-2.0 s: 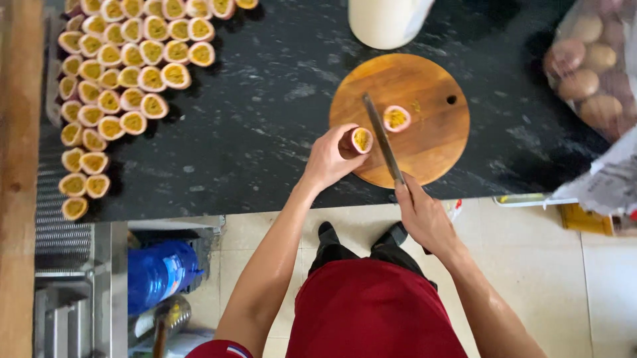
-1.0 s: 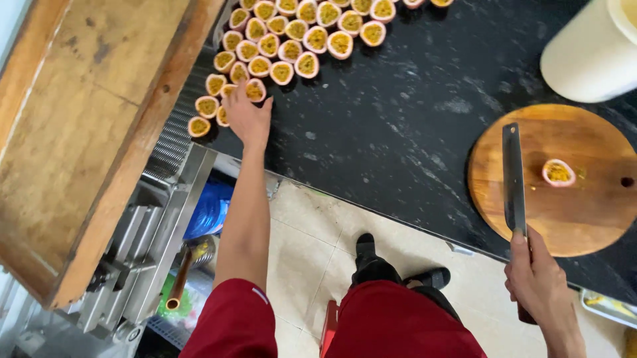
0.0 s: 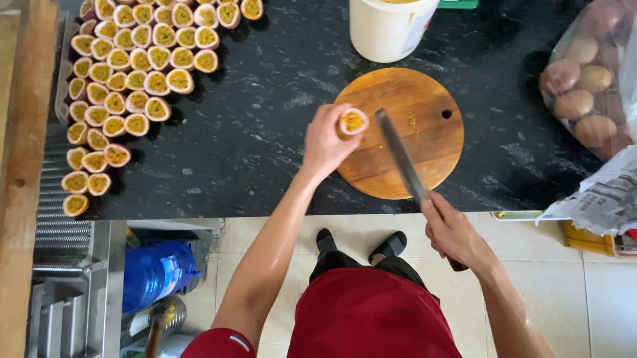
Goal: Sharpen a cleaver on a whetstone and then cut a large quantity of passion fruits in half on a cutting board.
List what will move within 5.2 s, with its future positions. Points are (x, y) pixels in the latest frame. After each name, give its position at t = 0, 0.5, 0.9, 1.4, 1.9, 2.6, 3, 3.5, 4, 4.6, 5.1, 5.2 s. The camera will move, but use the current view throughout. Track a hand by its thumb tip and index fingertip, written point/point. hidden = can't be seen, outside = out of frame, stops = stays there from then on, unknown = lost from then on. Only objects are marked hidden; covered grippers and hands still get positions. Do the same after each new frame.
cleaver with wooden handle: (406, 169) (378, 163) (352, 163) (356, 166) (404, 161) (475, 172) (449, 162) (395, 159) (430, 123) (443, 117) stops
passion fruit half: (351, 122) (155, 169) (120, 178) (116, 170) stops
whole purple passion fruit: hidden hidden hidden hidden hidden hidden outside (365, 89) (354, 123) (468, 142) (590, 124) (583, 118)
left hand: (362, 136)/(351, 108) (173, 166)/(145, 166) (143, 174)/(107, 176) (144, 169)/(101, 169) (429, 117)/(429, 75) (624, 42)/(619, 42) outside (350, 71)/(371, 91) (341, 103)/(361, 127) (479, 110)/(470, 137) (597, 93)/(597, 127) (588, 87)/(589, 121)
right hand: (427, 201)/(420, 202) (399, 195)/(398, 202) (369, 192)/(373, 200) (372, 194)/(373, 199) (418, 190)/(417, 181) (478, 178)/(469, 168) (459, 180)/(449, 170) (412, 193)/(411, 182) (432, 158)/(457, 127) (489, 132)/(499, 149) outside outside

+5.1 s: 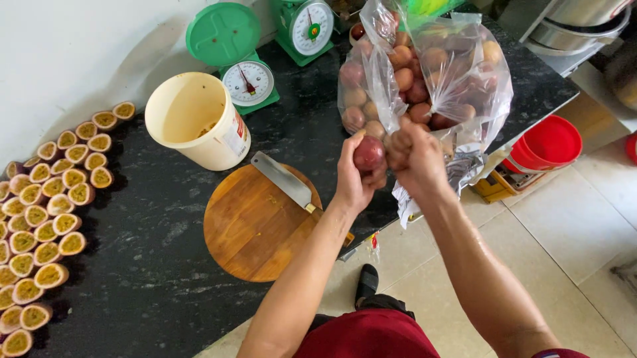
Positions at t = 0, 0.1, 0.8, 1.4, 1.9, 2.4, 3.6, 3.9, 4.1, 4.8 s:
whole purple passion fruit: (368, 154) (363, 151) (254, 200) (250, 216) (241, 219) (243, 222) (250, 235) (254, 224) (258, 221) (277, 218)
whole orange-brown passion fruit: hidden hidden hidden hidden hidden (401, 46) (324, 130) stops
left hand: (356, 135)/(374, 154) (351, 132)/(369, 151) (239, 187)/(256, 190) (235, 203)/(254, 209) (224, 207)/(242, 210) (228, 211)/(247, 218) (234, 226)/(257, 232) (237, 215)/(258, 217) (239, 212)/(264, 218) (264, 199)/(280, 203)
right hand: (406, 120)/(412, 143) (422, 102)/(420, 125) (399, 90)/(401, 64) (308, 167)/(302, 143) (402, 35)/(410, 37) (400, 56)/(406, 41) (305, 118)/(303, 102) (412, 77)/(414, 68) (362, 90)/(366, 78) (398, 71)/(416, 33)

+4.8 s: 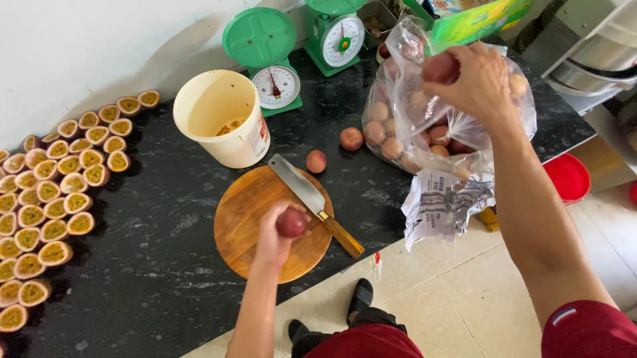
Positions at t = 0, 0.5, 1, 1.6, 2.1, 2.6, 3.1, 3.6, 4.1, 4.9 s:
cleaver with wooden handle: (307, 194) (307, 194) (307, 194) (307, 194) (307, 194) (306, 200) (300, 263) (301, 227) (251, 242) (267, 253)
whole purple passion fruit: (292, 223) (364, 193) (373, 196) (351, 193) (330, 183) (233, 235) (228, 240) (260, 231) (264, 231) (266, 230)
whole dark red passion fruit: (441, 69) (385, 162) (394, 169) (360, 163) (350, 161) stops
left hand: (281, 202)/(296, 208) (373, 150)/(390, 162) (386, 155)/(399, 178) (364, 152)/(365, 160) (339, 149)/(320, 153) (209, 222)/(226, 222) (204, 230)/(217, 238) (248, 225)/(250, 226) (252, 221)/(256, 229) (253, 220)/(256, 229)
right hand: (428, 92)/(449, 58) (386, 181)/(388, 138) (401, 150)/(408, 160) (439, 120)/(455, 129) (382, 168)/(384, 152) (331, 233)/(327, 204) (338, 289)/(332, 273) (321, 261)/(327, 243) (282, 267)/(283, 252) (296, 283)/(298, 268)

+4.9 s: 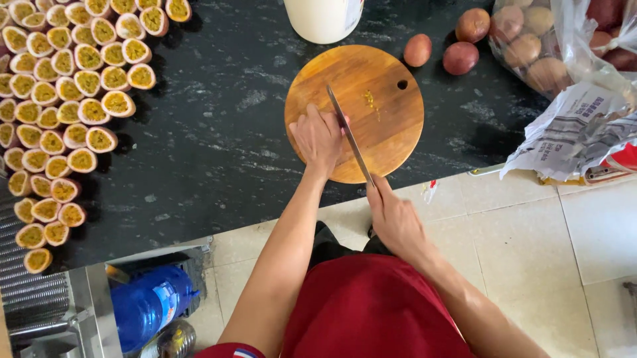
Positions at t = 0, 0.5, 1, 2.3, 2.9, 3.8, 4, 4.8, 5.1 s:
cleaver with wooden handle: (353, 145) (350, 148) (362, 150) (357, 134) (396, 129) (384, 144) (396, 133) (374, 135) (370, 135)
passion fruit half: hidden hidden (318, 128) (131, 127) stops
passion fruit half: hidden hidden (365, 113) (365, 113) (365, 113) (223, 117) (182, 144) (106, 167) (106, 167)
left hand: (328, 109)/(326, 120) (323, 110)/(322, 119) (293, 120)/(288, 100) (150, 132)/(114, 125) (363, 137)/(340, 96) (239, 120)/(194, 91) (198, 142)/(150, 125) (119, 158)/(66, 160) (266, 92)/(255, 75)
right hand: (371, 184)/(372, 170) (368, 185)/(369, 173) (384, 184)/(383, 173) (375, 172)/(382, 158) (412, 166)/(416, 155) (409, 164)/(405, 174) (423, 160)/(414, 167) (398, 164)/(394, 174) (398, 165)/(392, 156)

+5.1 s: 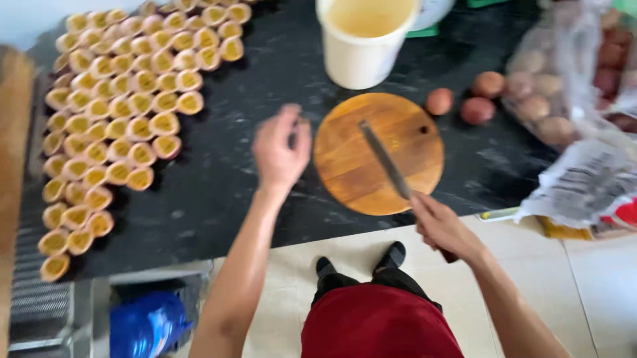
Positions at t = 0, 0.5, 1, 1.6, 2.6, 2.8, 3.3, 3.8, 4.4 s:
cleaver with wooden handle: (390, 171) (386, 207) (406, 171) (378, 171) (372, 192) (360, 169) (369, 196) (373, 179) (364, 174)
whole reddish oval passion fruit: (439, 101) (436, 100) (346, 150) (354, 167) (356, 166) (357, 167) hidden hidden hidden
passion fruit half: hidden hidden hidden hidden hidden hidden (340, 165) (325, 166) (129, 202)
left hand: (303, 124)/(295, 109) (436, 107)/(436, 85) (343, 125)/(350, 142) (346, 155)/(343, 160) (348, 155)/(344, 164) (348, 155)/(343, 163) (327, 151)/(323, 154) (334, 179)/(323, 150) (147, 202)/(117, 199)
right hand: (415, 201)/(408, 192) (409, 221)/(397, 212) (427, 200)/(416, 202) (396, 208)/(395, 196) (388, 234)/(386, 218) (373, 205)/(374, 198) (387, 229)/(387, 218) (394, 213)/(393, 202) (380, 206)/(383, 206)

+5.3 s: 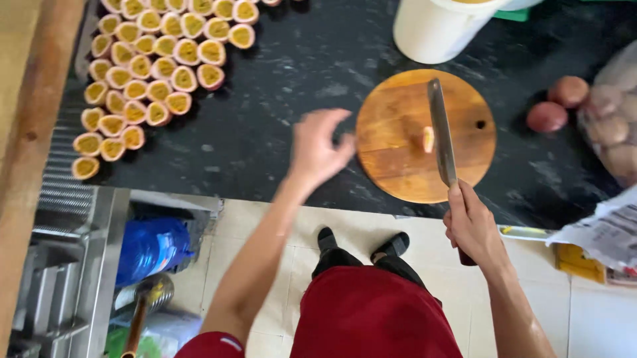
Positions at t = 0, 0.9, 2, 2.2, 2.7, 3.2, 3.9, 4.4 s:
cleaver with wooden handle: (445, 147) (456, 162) (445, 170) (440, 174) (439, 158) (414, 157) (423, 162) (431, 193)
passion fruit half: (426, 139) (408, 140) (329, 105) (271, 116) (152, 163) (114, 171) stops
left hand: (349, 136)/(346, 113) (417, 160)/(404, 113) (342, 118)/(322, 100) (285, 122)/(261, 112) (170, 160)/(137, 161) (129, 166)/(93, 170) (418, 114)/(415, 95) (528, 127)/(547, 96)
right hand: (454, 187)/(446, 185) (468, 199)/(461, 195) (463, 204)/(453, 202) (465, 210)/(456, 225) (456, 191)/(453, 204) (433, 186)/(432, 203) (440, 198)/(432, 189) (444, 208)/(431, 198)

